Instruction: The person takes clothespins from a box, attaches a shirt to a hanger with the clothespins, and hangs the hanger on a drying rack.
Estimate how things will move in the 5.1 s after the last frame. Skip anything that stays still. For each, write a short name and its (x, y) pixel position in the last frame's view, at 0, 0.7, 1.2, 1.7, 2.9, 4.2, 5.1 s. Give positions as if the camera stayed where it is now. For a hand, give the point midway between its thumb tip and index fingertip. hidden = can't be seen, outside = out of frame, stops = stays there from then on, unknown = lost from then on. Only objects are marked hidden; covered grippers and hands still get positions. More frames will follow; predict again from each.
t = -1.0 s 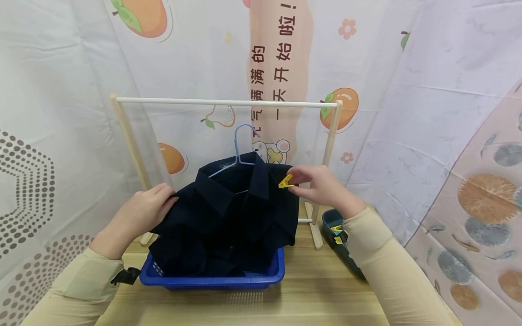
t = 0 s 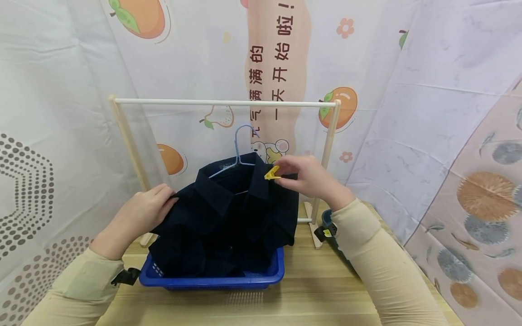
yellow clothespin: (272, 174) (260, 170) (247, 168) (235, 171) (202, 178) (195, 187) (198, 186)
right hand: (273, 174) (261, 171) (248, 169) (234, 172) (200, 180) (192, 191) (196, 189)

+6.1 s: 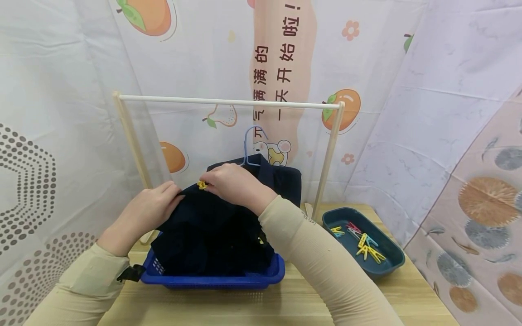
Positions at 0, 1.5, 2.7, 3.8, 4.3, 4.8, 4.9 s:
right hand: (199, 188) (199, 187) (196, 186) (203, 185) (212, 180) (229, 178) (232, 178)

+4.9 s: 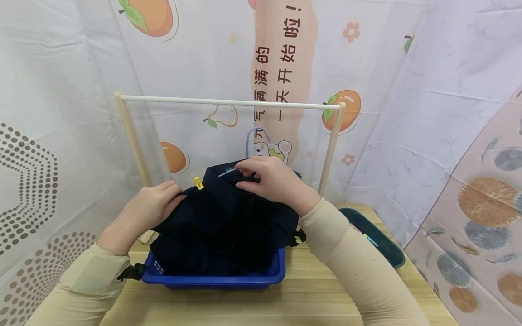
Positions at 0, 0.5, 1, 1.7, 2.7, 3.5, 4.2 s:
right hand: (233, 178) (250, 174) (265, 171) (290, 172) (322, 175) (337, 181) (342, 188)

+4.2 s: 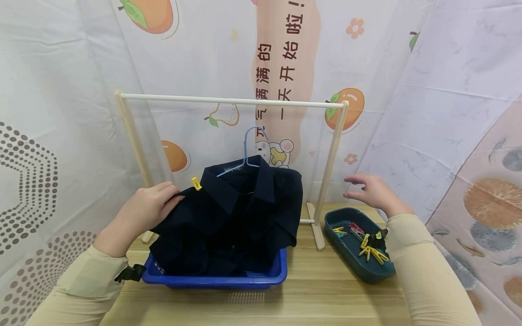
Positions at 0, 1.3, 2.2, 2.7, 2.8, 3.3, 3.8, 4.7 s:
right hand: (344, 188) (346, 205) (348, 214) (348, 221) (347, 223) (344, 229) (344, 231) (343, 235)

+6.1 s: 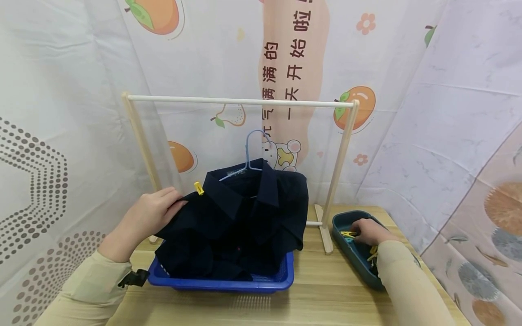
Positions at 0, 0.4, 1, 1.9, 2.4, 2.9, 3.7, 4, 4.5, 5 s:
yellow clothespin: (348, 234) (349, 231) (352, 228) (358, 223) (359, 218) (360, 214) (364, 203) (366, 199) (368, 193) (369, 188)
right hand: (353, 239) (354, 237) (357, 233) (362, 228) (364, 222) (365, 217) (369, 206) (371, 203) (374, 196) (375, 190)

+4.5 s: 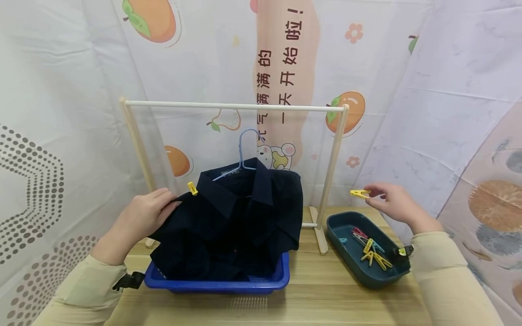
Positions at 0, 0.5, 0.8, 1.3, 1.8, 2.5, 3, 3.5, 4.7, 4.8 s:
yellow clothespin: (360, 193) (360, 188) (359, 184) (353, 179) (343, 176) (329, 169) (320, 166) (311, 164) (293, 166) (293, 166)
right hand: (365, 196) (366, 190) (365, 187) (360, 180) (350, 177) (333, 169) (324, 167) (313, 164) (296, 166) (295, 166)

